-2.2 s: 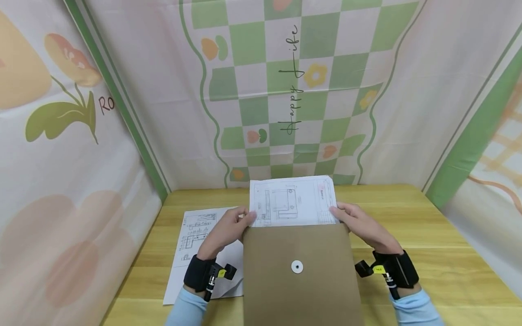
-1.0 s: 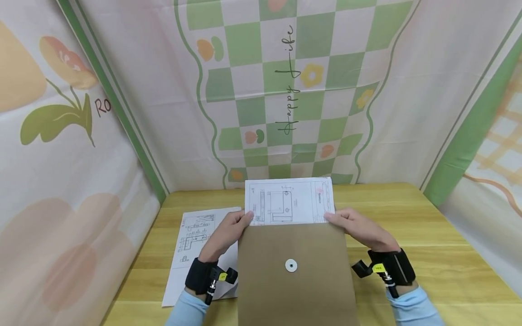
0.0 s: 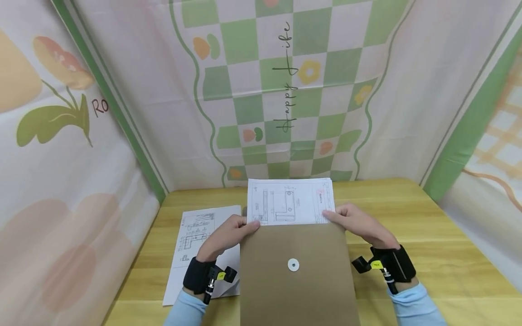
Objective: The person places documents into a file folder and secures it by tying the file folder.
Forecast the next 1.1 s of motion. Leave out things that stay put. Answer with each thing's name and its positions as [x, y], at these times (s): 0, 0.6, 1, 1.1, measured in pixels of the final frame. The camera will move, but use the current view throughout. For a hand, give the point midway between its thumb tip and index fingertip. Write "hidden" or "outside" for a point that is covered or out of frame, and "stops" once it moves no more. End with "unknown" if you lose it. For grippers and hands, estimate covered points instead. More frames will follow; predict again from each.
brown kraft file envelope: [297, 274] [296, 283] [303, 267] [299, 262]
technical drawing sheets with red stamp: [290, 202] [295, 212] [295, 188] [296, 180]
left hand: [268, 230] [264, 230] [265, 211] [263, 205]
right hand: [334, 223] [336, 224] [337, 194] [339, 187]

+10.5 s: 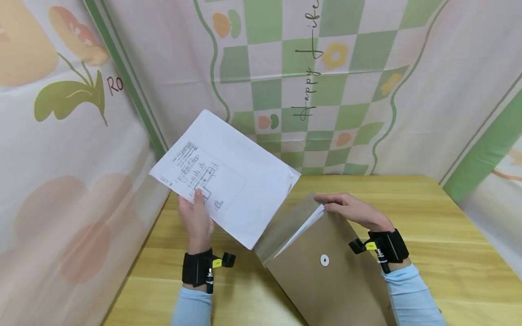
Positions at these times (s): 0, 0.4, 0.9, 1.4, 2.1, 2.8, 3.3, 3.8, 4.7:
technical drawing sheets with red stamp: [303, 228] [305, 225] [308, 224] [314, 218] [310, 223] [315, 218] stops
white sheets with small drawing and creased corner: [226, 177] [246, 179] [249, 177] [258, 180] [251, 179] [255, 180] [255, 183] [269, 181] [257, 187]
left hand: [199, 181] [218, 189] [223, 190] [228, 191] [226, 190] [227, 194] [229, 194] [239, 191] [229, 200]

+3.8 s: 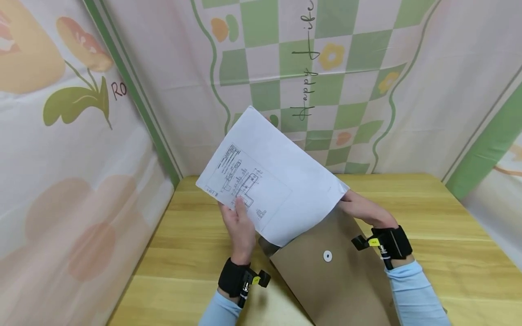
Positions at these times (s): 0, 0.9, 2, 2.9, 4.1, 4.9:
white sheets with small drawing and creased corner: [268, 179] [257, 186] [253, 179] [265, 172] [277, 178] [266, 185]
left hand: [239, 190] [230, 198] [253, 200] [262, 195] [269, 198] [264, 210]
right hand: [335, 195] [336, 202] [335, 202] stops

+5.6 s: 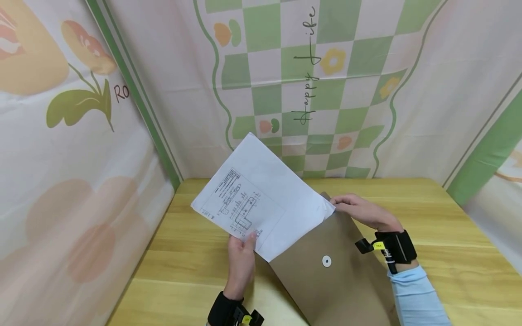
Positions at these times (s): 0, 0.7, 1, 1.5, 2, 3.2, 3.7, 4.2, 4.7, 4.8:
white sheets with small drawing and creased corner: [263, 197] [263, 198] [263, 197] [265, 198] [265, 199] [273, 203] [277, 203] [284, 209] stops
left hand: [260, 224] [260, 224] [261, 224] [264, 225] [265, 226] [276, 234] [262, 213] [274, 223] [262, 213] [262, 215]

